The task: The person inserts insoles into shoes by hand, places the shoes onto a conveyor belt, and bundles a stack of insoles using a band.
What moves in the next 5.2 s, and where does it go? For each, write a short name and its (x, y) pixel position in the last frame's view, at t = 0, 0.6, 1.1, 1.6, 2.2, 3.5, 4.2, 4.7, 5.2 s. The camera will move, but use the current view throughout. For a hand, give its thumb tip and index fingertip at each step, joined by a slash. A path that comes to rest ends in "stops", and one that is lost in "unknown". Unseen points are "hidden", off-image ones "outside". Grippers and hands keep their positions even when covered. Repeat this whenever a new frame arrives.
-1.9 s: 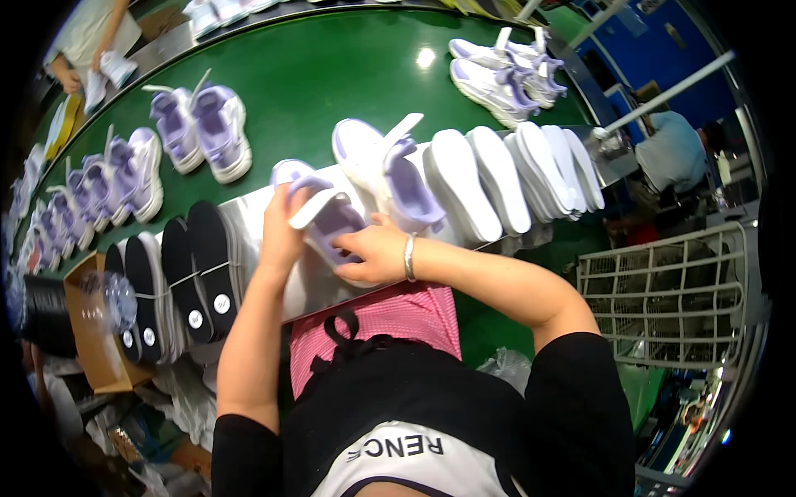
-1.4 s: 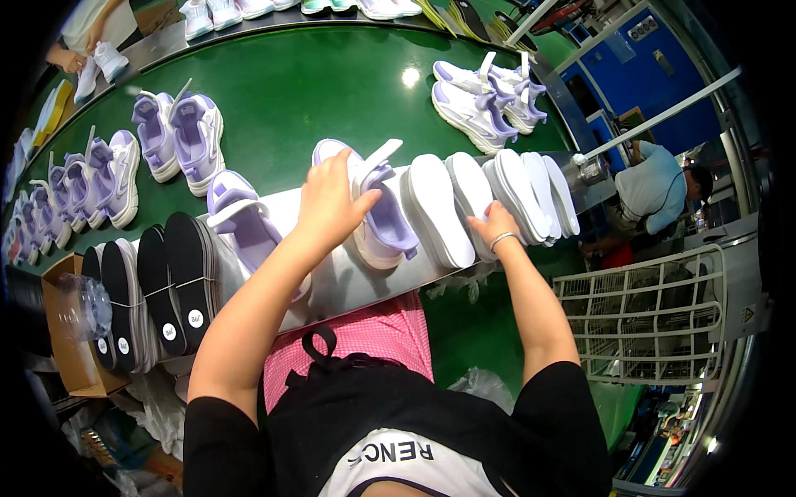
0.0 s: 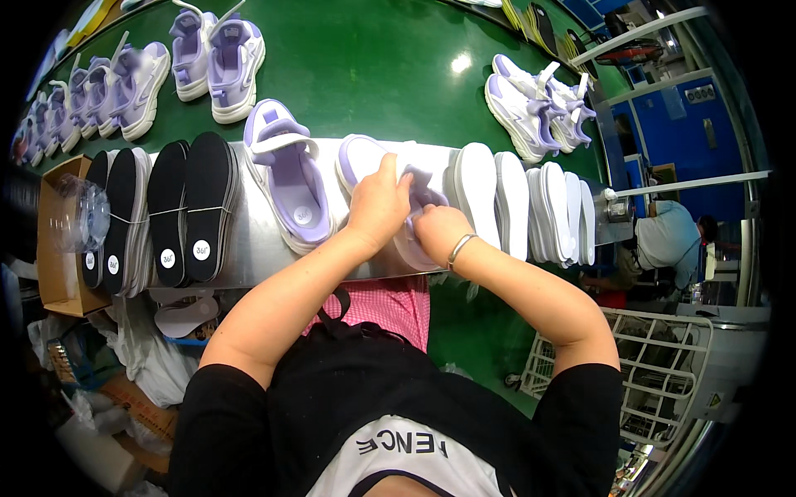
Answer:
white and purple sneaker: (393, 199) (399, 200) (404, 197) (404, 201) (408, 199) (326, 48) stops
white and purple sneaker: (520, 118) (520, 118) (520, 118) (520, 118) (520, 118) (504, 108) (435, 49) (389, 183) (401, 190)
white and purple sneaker: (525, 81) (525, 81) (525, 81) (525, 81) (525, 81) (518, 81) (479, 47) (444, 163) (444, 163)
white insole: (420, 214) (423, 215) (437, 212) (424, 226) (427, 221) (332, 44) (332, 44) hidden hidden
white insole: (479, 195) (479, 195) (479, 195) (479, 195) (479, 195) (479, 195) (479, 195) (479, 195) (503, 192)
left hand: (409, 178)/(395, 165) (416, 178)/(402, 163) (423, 180)/(407, 170) (410, 179)/(395, 168) (392, 193)/(372, 146) (397, 219)/(400, 199) (421, 185)/(394, 151) (402, 196)/(373, 162) (400, 146)/(391, 151)
right hand: (421, 235)/(423, 235) (427, 241)/(425, 239) (447, 263)/(447, 252) (456, 229)/(446, 212) (430, 267)/(427, 259) (536, 119)/(540, 114) (480, 75)/(490, 71) (471, 184)/(470, 180) (489, 196)/(510, 190)

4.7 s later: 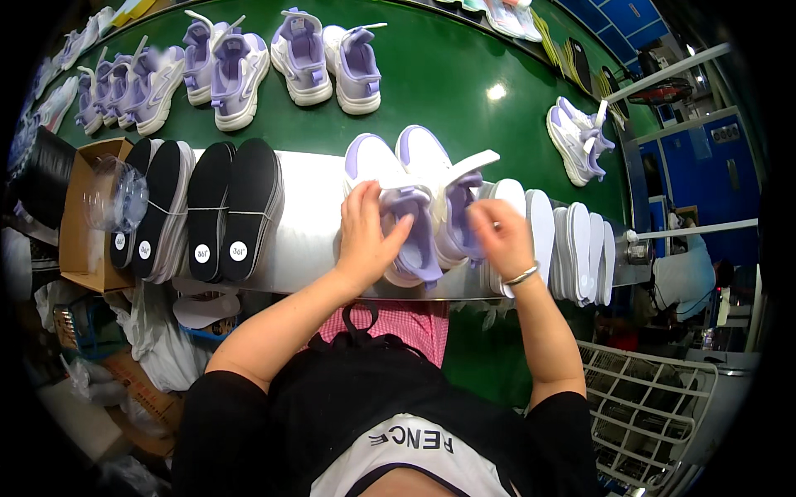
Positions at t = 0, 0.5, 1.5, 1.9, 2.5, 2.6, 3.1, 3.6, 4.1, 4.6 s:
white and purple sneaker: (393, 209) (405, 215) (415, 218) (413, 217) (418, 218) (418, 220) (420, 219) (423, 217) (434, 221) (406, 219)
white and purple sneaker: (442, 189) (442, 189) (442, 189) (442, 189) (442, 189) (442, 189) (442, 189) (442, 189) (442, 189) (459, 207)
white insole: (510, 211) (517, 226) (449, 249) (435, 221) (438, 232) (439, 234) (441, 244) (442, 238) (453, 249) (410, 246)
left hand: (409, 222)/(385, 185) (412, 173)/(404, 176) (417, 217)/(417, 192) (419, 220)/(422, 193) (422, 220)/(426, 193) (423, 220)/(427, 193) (426, 220)/(432, 193) (440, 207)/(435, 190) (434, 173)/(436, 193) (397, 177)/(398, 180)
right hand: (478, 217)/(479, 212) (502, 229)/(524, 225) (473, 282)/(478, 278) (434, 252)/(431, 246) (432, 266)/(424, 251) (431, 268)/(420, 240) (449, 284)/(449, 271) (442, 275)/(434, 246) (464, 199)/(458, 181) (482, 266)/(491, 253)

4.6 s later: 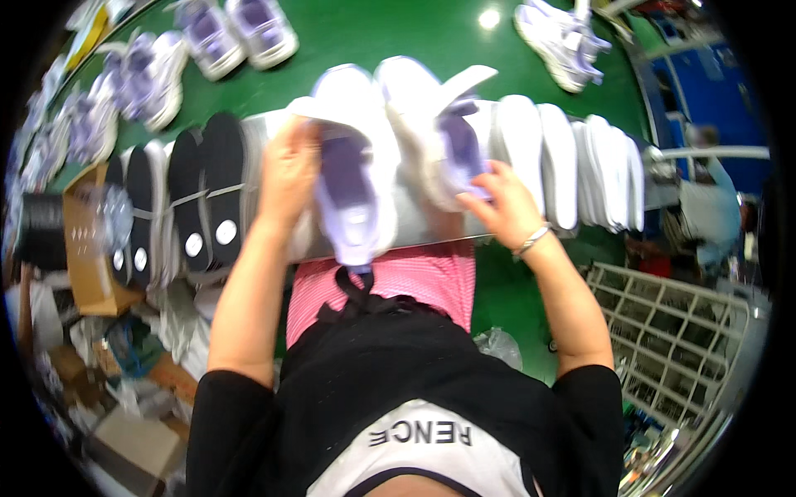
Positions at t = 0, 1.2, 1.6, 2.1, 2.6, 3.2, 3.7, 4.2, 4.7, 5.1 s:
white and purple sneaker: (352, 165) (311, 152) (311, 152) (311, 152) (311, 152) (311, 152) (311, 152) (311, 152) (311, 152) (311, 110)
white and purple sneaker: (435, 134) (411, 145) (407, 142) (414, 143) (410, 143) (413, 142) (420, 142) (366, 182) (407, 139) (388, 125)
white insole: (352, 199) (313, 184) stops
white insole: (558, 164) (451, 154) (451, 159) (453, 159) (455, 158) (453, 149) (465, 173) (454, 170) (445, 167) (383, 150)
left hand: (311, 124)/(323, 125) (433, 116)/(417, 111) (425, 115)/(408, 109) (428, 115)/(412, 110) (429, 113)/(413, 108) (419, 95)/(424, 115) (412, 92)/(421, 113) (298, 125)/(292, 105) (165, 176)/(135, 157) (356, 126)/(343, 66)
right hand: (462, 202)/(472, 182) (462, 172)/(470, 167) (472, 179)/(475, 175) (455, 183)/(451, 179) (476, 198)/(469, 184) (446, 193)/(435, 166) (444, 131)/(441, 130) (495, 145)/(488, 132) (465, 178)/(461, 166) (428, 203)/(427, 183)

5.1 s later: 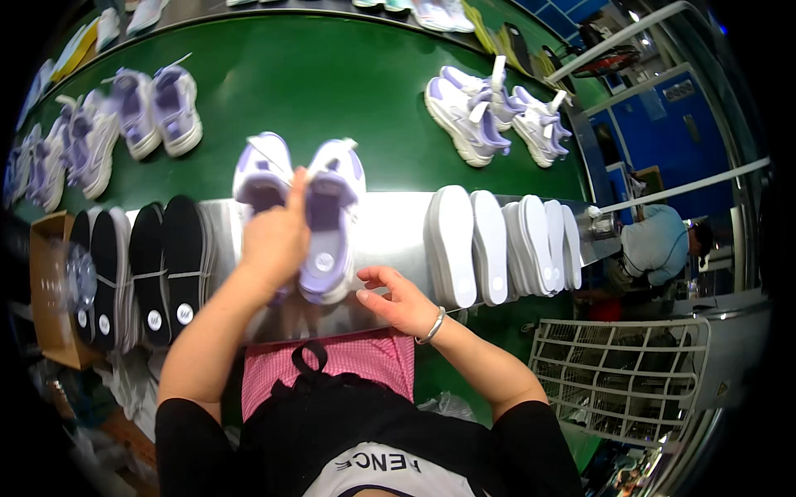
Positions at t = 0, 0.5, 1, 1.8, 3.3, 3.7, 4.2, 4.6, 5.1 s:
white and purple sneaker: (264, 199) (217, 102) stops
white and purple sneaker: (330, 220) (261, 106) stops
white and purple sneaker: (463, 122) (463, 122) (470, 121) (346, 218) (355, 250) (357, 266) (364, 260) stops
white and purple sneaker: (480, 93) (480, 93) (483, 96) (397, 185) (400, 204) stops
white insole: (325, 242) (266, 108) (266, 108) (266, 108) (266, 108) (266, 108) hidden hidden hidden
white insole: hidden hidden hidden hidden (393, 270) (397, 291) stops
left hand: (302, 221)/(294, 165) (343, 230)/(344, 200) (363, 267)/(365, 243) (367, 245)/(326, 204) (374, 257)/(356, 235) (376, 276)/(359, 252) (386, 267)/(370, 252) (378, 267)/(368, 250) (378, 264)/(363, 246)
right hand: (362, 292)/(362, 273) (493, 141)/(501, 132) (496, 123)/(496, 114) (395, 226)/(409, 222) (401, 294)/(409, 280) (418, 308)/(419, 299) (386, 292)/(371, 282) (400, 310)/(389, 295) (412, 320)/(398, 296)

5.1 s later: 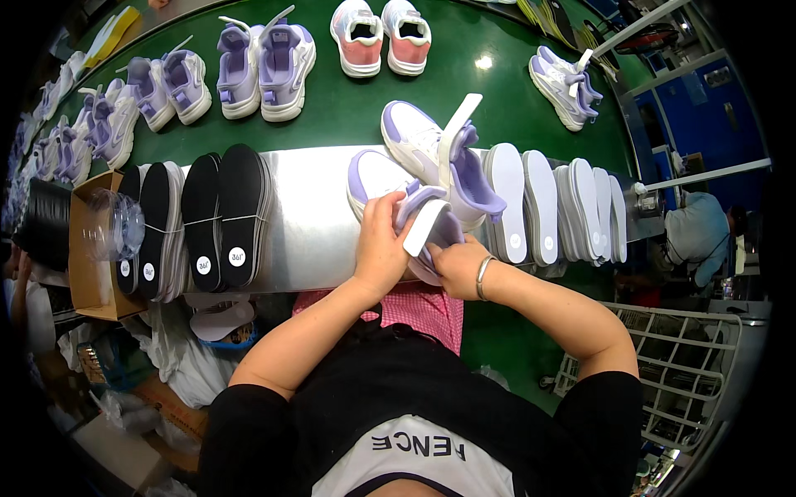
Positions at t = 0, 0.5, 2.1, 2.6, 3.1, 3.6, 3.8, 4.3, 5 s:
white and purple sneaker: (400, 214) (412, 218) (370, 200) (368, 173) stops
white and purple sneaker: (442, 162) (442, 162) (442, 162) (442, 168) (434, 181) (445, 209) stops
white insole: (432, 245) (436, 244) (383, 221) (365, 193) stops
white insole: (541, 206) (541, 206) (541, 206) (541, 206) (540, 194) (529, 273) (501, 266) (484, 226) (483, 227)
left hand: (415, 215)/(401, 198) (389, 170)/(408, 188) (139, 215)/(115, 199) (366, 248)/(366, 219) (457, 165)/(444, 126) (462, 182)/(445, 176) (470, 186)/(453, 182) stops
right hand: (448, 277)/(436, 252) (415, 190)/(415, 179) (390, 277)/(390, 260) (473, 228)/(479, 211) (537, 211)/(553, 207) (535, 262)/(536, 275) (490, 247)/(498, 253) (502, 253)/(506, 244) (473, 237)/(471, 231)

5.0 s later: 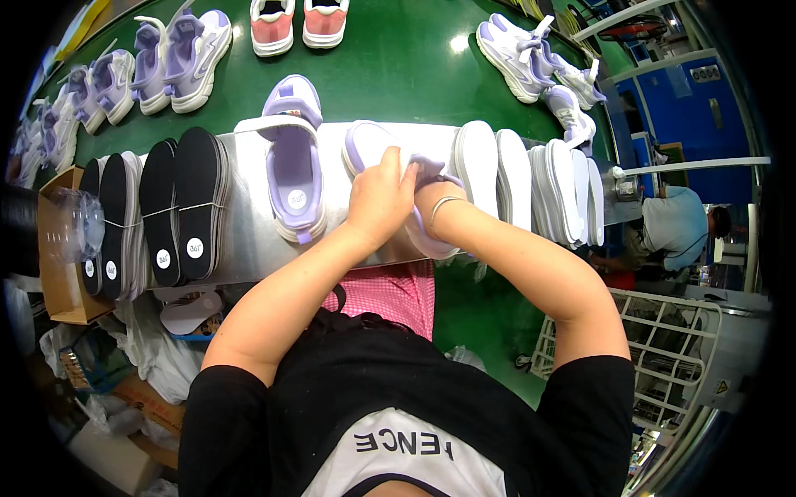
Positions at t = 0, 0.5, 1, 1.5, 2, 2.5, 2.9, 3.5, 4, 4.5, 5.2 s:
white and purple sneaker: (295, 159) (295, 159) (295, 159) (295, 159) (351, 171) (378, 57) (357, 30) stops
white and purple sneaker: (400, 189) (409, 187) (405, 188) (415, 190) (408, 167) (431, 40) (413, 26) stops
white and purple sneaker: (511, 62) (511, 62) (511, 62) (511, 62) (511, 62) (511, 62) (499, 56) (482, 35) (433, 80) (405, 185) (408, 183)
white and purple sneaker: (524, 40) (524, 40) (524, 40) (524, 40) (524, 40) (524, 40) (514, 35) (510, 17) (484, 41) (454, 157) (454, 157)
white insole: (479, 170) (479, 170) (479, 170) (479, 170) (479, 170) (479, 170) (479, 170) (479, 170) (479, 170) (479, 170) (527, 140)
white insole: (295, 180) (295, 180) (295, 180) (295, 180) (359, 198) (358, 86) (360, 36) stops
white insole: (440, 211) (442, 212) (431, 217) (444, 212) (425, 179) (422, 84) (418, 29) stops
left hand: (417, 168)/(401, 161) (424, 167)/(408, 160) (408, 179)/(395, 175) (432, 168)/(409, 150) (383, 262)/(370, 251) (382, 212)/(378, 182) (368, 221)/(365, 193) (377, 226)/(373, 201) (422, 195)/(383, 147) (387, 197)/(378, 162) (413, 172)/(400, 152)
right hand: (429, 221)/(428, 214) (443, 252)/(448, 242) (451, 253)/(451, 231) (443, 253)/(445, 244) (390, 217)/(417, 215) (414, 77)/(430, 76) (530, 73)/(535, 68) (516, 50)/(520, 52) (488, 116)/(500, 115) (474, 179)/(478, 179) (547, 181)/(552, 185)

